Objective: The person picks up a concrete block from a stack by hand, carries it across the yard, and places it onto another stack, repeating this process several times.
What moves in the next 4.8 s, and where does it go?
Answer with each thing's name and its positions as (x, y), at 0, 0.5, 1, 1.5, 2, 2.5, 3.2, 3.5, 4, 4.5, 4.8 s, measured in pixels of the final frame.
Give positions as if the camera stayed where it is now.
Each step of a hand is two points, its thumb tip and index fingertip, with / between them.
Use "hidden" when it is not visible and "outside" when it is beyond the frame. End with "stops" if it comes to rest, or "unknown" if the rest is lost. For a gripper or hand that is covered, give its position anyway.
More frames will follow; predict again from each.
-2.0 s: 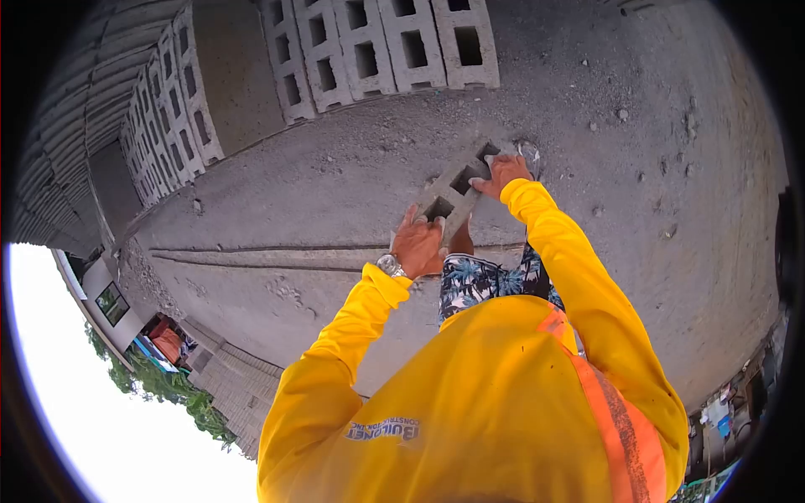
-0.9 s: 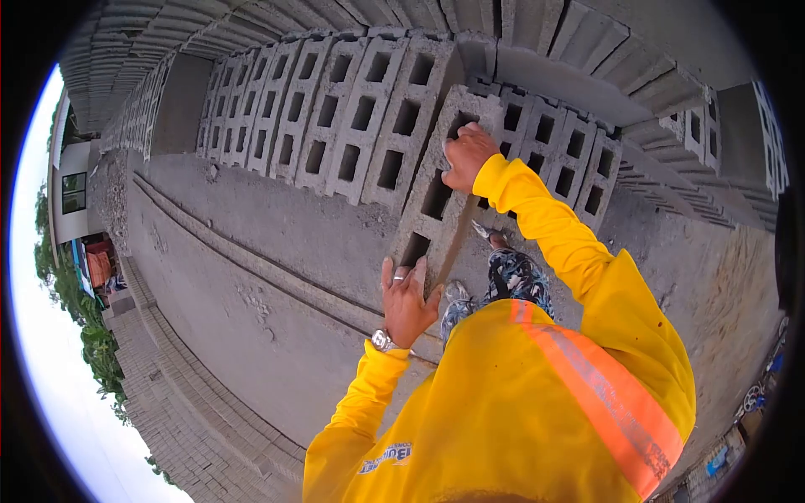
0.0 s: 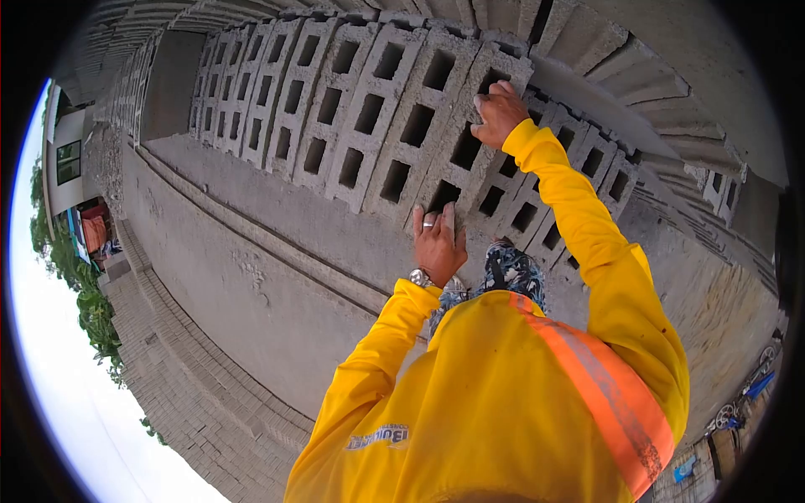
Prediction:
gray hollow concrete block: (468, 146) (459, 164) (454, 165) (454, 165) hidden hidden hidden hidden hidden hidden hidden
left hand: (462, 230)/(451, 205) (404, 291)/(391, 272) (348, 377)/(354, 377) (288, 319)/(295, 318) (237, 284)/(241, 284) (163, 219)/(166, 219) (149, 189)/(152, 189) (129, 176)/(131, 176) (124, 164)/(126, 165) (122, 164)/(123, 165) (110, 157)/(112, 157)
right hand: (475, 122)/(483, 108) (465, 128)/(477, 109) (421, 272)/(429, 272) (298, 214)/(303, 212) (172, 202)/(177, 198) (188, 158)/(192, 157) (129, 140)/(131, 138) (144, 131)/(146, 128) (128, 126)/(129, 125) stops

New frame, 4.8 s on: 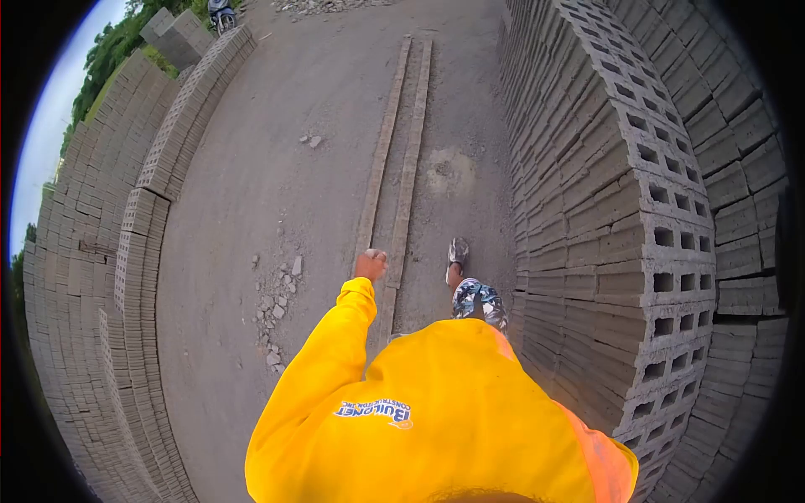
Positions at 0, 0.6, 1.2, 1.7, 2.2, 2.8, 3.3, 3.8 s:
left hand: (383, 256)/(383, 259) (396, 137)/(397, 144) outside/(427, 2) outside outside outside outside outside
right hand: (511, 366)/(512, 369) (498, 44)/(499, 50) outside outside outside outside outside outside

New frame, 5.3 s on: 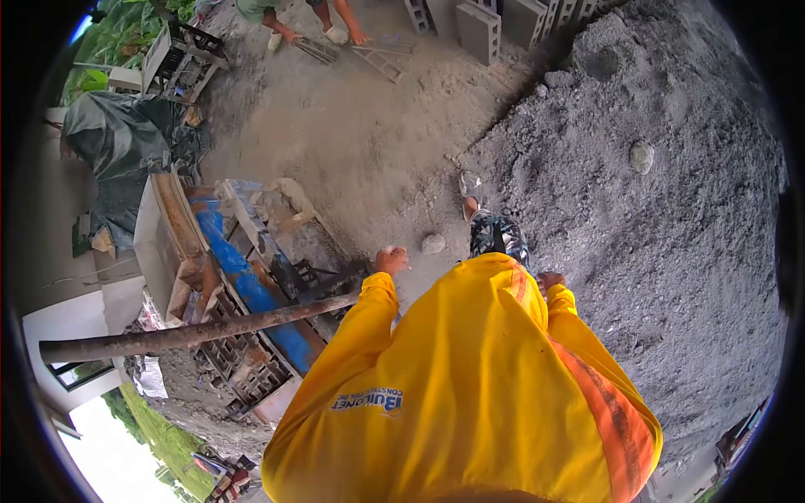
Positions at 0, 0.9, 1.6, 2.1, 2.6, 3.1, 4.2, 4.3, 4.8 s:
gray hollow concrete block: (478, 31) (478, 31) (478, 31) (478, 32) (492, 40) (521, 80) (387, 123) (385, 132) (394, 226)
gray hollow concrete block: (523, 20) (523, 20) (523, 20) (523, 20) (523, 20) (534, 29) (540, 53) (538, 73) (541, 198)
left hand: (402, 250)/(404, 252) (368, 54)/(368, 60) (430, 0)/(428, 5) outside (553, 3)/(556, 4) (544, 17)/(545, 16) (543, 27)/(555, 37) (539, 45)/(552, 54) (549, 192)/(559, 189)
right hand: (537, 273)/(532, 280) (509, 90)/(508, 96) (512, 27)/(514, 36) (506, 12)/(507, 30) (511, 11)/(515, 30) (535, 39)/(546, 62) (390, 78)/(392, 102) (388, 98)/(390, 115) (395, 220)/(395, 245)

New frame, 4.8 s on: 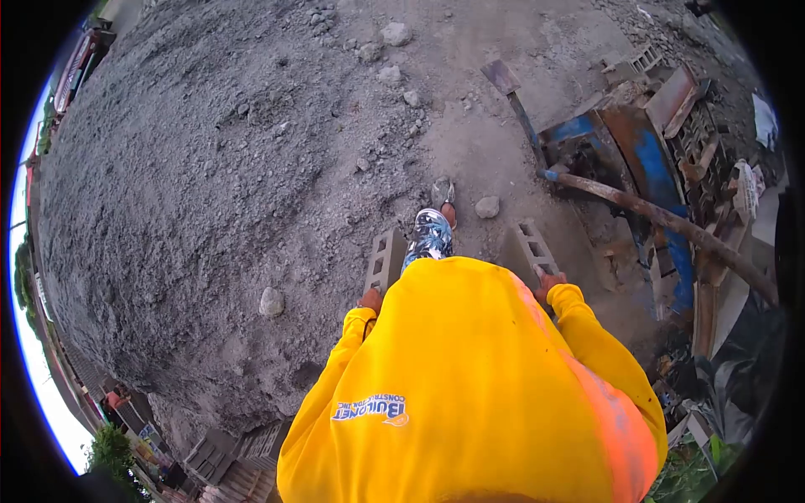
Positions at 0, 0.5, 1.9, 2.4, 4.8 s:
gray hollow concrete block: (530, 255) (551, 122) hidden outside hidden
gray hollow concrete block: (384, 267) (370, 134) outside outside hidden
left hand: (387, 296)/(376, 294) (375, 125)/(358, 124) outside outside unknown
right hand: (536, 292)/(539, 262) (568, 121)/(566, 100) outside outside unknown

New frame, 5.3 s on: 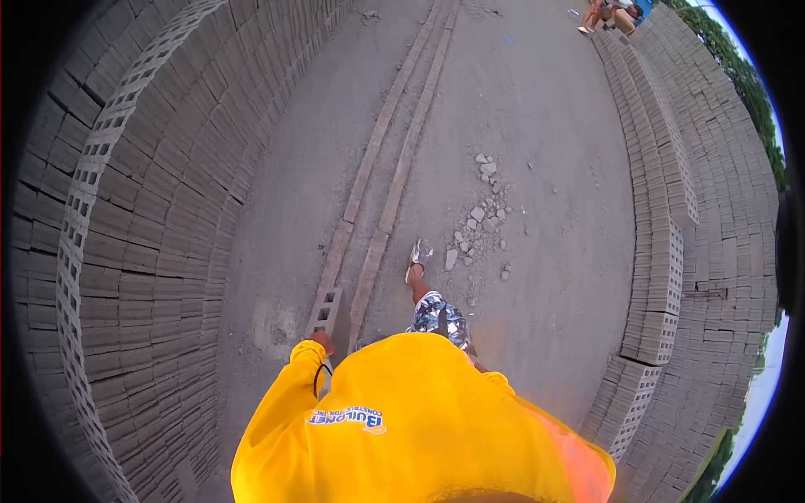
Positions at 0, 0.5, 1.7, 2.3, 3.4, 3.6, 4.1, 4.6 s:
gray hollow concrete block: hidden (503, 184) (516, 27) hidden outside outside outside outside
gray hollow concrete block: (327, 317) (392, 148) outside outside outside outside stops
left hand: (335, 350)/(321, 337) (389, 176)/(374, 178) (460, 8)/(449, 10) outside outside outside stops

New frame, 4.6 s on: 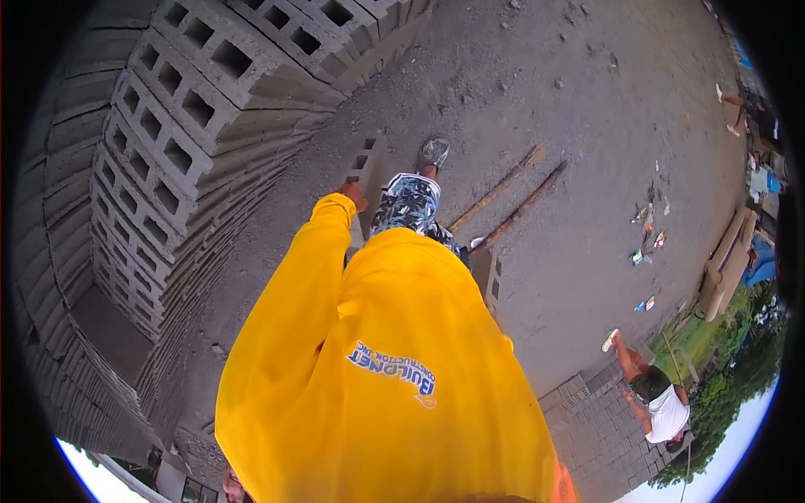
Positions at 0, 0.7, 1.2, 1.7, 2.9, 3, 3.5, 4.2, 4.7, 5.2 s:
gray hollow concrete block: (487, 278) (548, 159) (577, 82) (611, 21) outside outside outside hidden hidden hidden
gray hollow concrete block: (366, 174) (391, 115) (393, 107) (396, 127) (396, 127) (396, 127) (396, 127) (396, 127) (393, 110) (405, 110)
left hand: (364, 204)/(352, 190) (403, 107)/(393, 95) (431, 78)/(413, 75) (586, 7)/(563, 3) outside outside outside (432, 22)/(420, 31) (424, 72)/(407, 71) (432, 84)/(423, 82)
right hand: (470, 323)/(492, 298) (568, 205)/(567, 183) (600, 120)/(592, 94) (649, 50)/(623, 19) unknown

